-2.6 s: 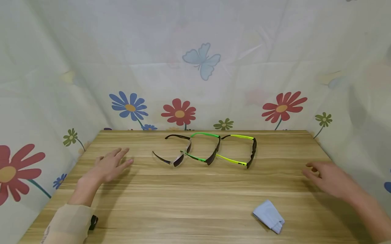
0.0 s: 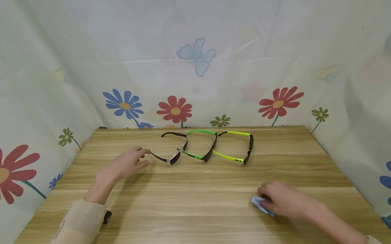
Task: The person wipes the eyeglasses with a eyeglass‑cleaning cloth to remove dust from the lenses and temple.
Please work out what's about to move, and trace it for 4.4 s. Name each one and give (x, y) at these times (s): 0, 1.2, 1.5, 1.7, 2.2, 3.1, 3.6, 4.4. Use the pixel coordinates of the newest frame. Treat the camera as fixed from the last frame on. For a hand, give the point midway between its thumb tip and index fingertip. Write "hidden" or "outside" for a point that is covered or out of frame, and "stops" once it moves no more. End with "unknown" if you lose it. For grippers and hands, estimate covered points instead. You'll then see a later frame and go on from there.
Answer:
light blue cleaning cloth: (262, 205) (254, 196) (254, 195) (253, 195) (253, 195) (253, 195) (249, 195) (243, 190)
left hand: (155, 157) (171, 161) (171, 162) (172, 162) (173, 162) (173, 160) (171, 158) (175, 155)
right hand: (262, 201) (255, 194) (253, 193) (253, 193) (253, 193) (253, 192) (251, 193) (245, 189)

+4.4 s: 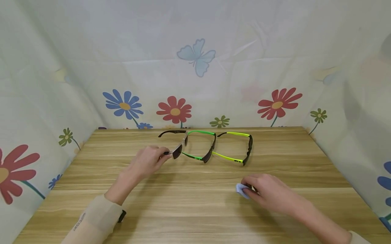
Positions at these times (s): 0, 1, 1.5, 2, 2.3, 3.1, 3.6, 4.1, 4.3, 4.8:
light blue cleaning cloth: (243, 190) (234, 182) (228, 180) (223, 176) (219, 173) (218, 166) (213, 166) (208, 168) (209, 168) (217, 162)
clear-framed sunglasses with black temples: (179, 145) (196, 146) (201, 148) (208, 152) (211, 152) (217, 154) stops
left hand: (175, 155) (188, 160) (193, 163) (198, 166) (199, 166) (202, 165) stops
right hand: (244, 189) (236, 181) (230, 179) (225, 174) (222, 170) (221, 163) (216, 164) (211, 167) (213, 165) (220, 160)

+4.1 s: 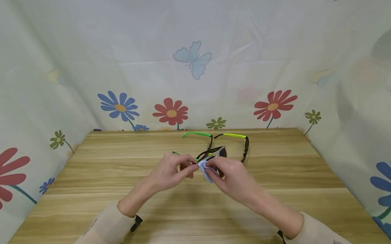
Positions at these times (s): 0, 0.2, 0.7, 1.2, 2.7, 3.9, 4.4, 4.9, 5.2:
light blue cleaning cloth: (206, 170) (207, 170) (215, 164) (216, 163) (215, 165) (210, 167) (210, 168) (227, 156) (229, 157)
right hand: (208, 168) (211, 167) (218, 161) (219, 160) (217, 161) (214, 165) (214, 165) (230, 154) (232, 154)

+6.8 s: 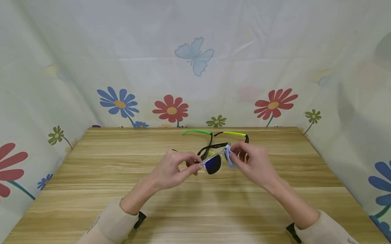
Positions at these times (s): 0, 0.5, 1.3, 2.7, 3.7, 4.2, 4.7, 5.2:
light blue cleaning cloth: (229, 156) (229, 156) (234, 154) (230, 158) (231, 158) (232, 155) (223, 159) (225, 165)
clear-framed sunglasses with black temples: (221, 157) (220, 157) (221, 158) (220, 159) (220, 160) (220, 162) (219, 164) (219, 167)
left hand: (205, 166) (205, 167) (206, 168) (207, 169) (207, 170) (207, 172) (208, 176) (208, 178)
right hand: (232, 154) (231, 154) (237, 149) (231, 154) (233, 155) (233, 151) (225, 159) (223, 167)

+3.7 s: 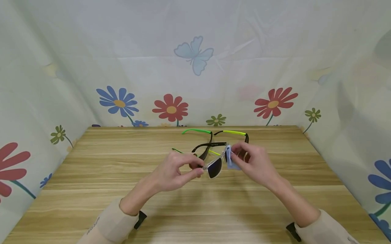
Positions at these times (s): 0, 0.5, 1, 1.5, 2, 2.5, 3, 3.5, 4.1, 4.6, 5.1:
light blue cleaning cloth: (231, 157) (232, 154) (223, 158) (225, 164) (222, 165) (222, 166) (223, 167) (223, 167) (222, 165) (219, 162) (212, 161)
clear-framed sunglasses with black temples: (221, 159) (220, 161) (219, 163) (219, 166) (219, 167) (219, 167) (219, 166) (219, 166) (219, 163) stops
left hand: (207, 169) (207, 171) (208, 175) (208, 178) (206, 176) (204, 170) (205, 165) (199, 163) stops
right hand: (233, 154) (233, 150) (225, 158) (223, 166) (223, 165) (225, 166) (227, 167) (227, 168) (228, 165) (225, 163) (217, 162)

